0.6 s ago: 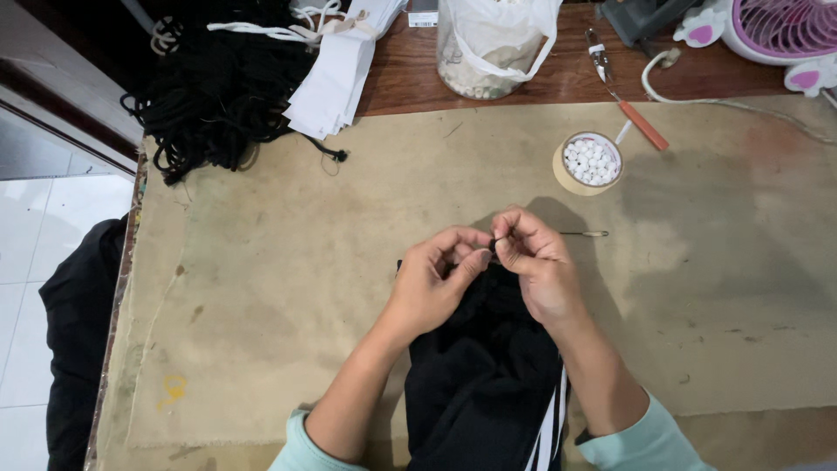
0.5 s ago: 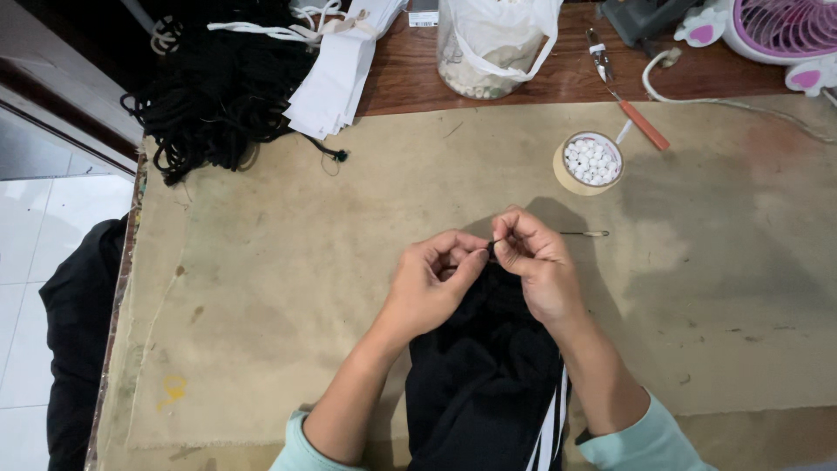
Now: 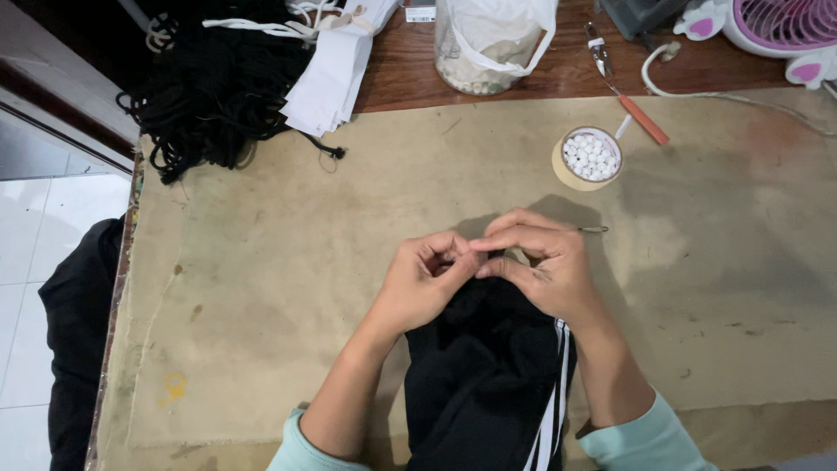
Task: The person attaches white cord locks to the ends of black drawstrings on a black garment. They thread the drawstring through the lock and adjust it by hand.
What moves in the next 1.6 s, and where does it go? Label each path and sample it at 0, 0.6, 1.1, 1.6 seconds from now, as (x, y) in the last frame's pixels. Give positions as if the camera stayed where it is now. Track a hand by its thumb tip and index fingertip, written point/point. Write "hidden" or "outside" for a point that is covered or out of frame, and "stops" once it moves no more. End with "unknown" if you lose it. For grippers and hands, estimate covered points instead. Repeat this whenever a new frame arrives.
black drawstring: (489, 255) (508, 235) (504, 257) (524, 262)
left hand: (483, 252)/(482, 262) (476, 253)/(495, 247) (495, 257)/(501, 265) (456, 278)/(471, 269)
right hand: (470, 269)/(474, 246) (548, 206)/(537, 219) (486, 286)/(481, 230) (604, 254)/(607, 262)

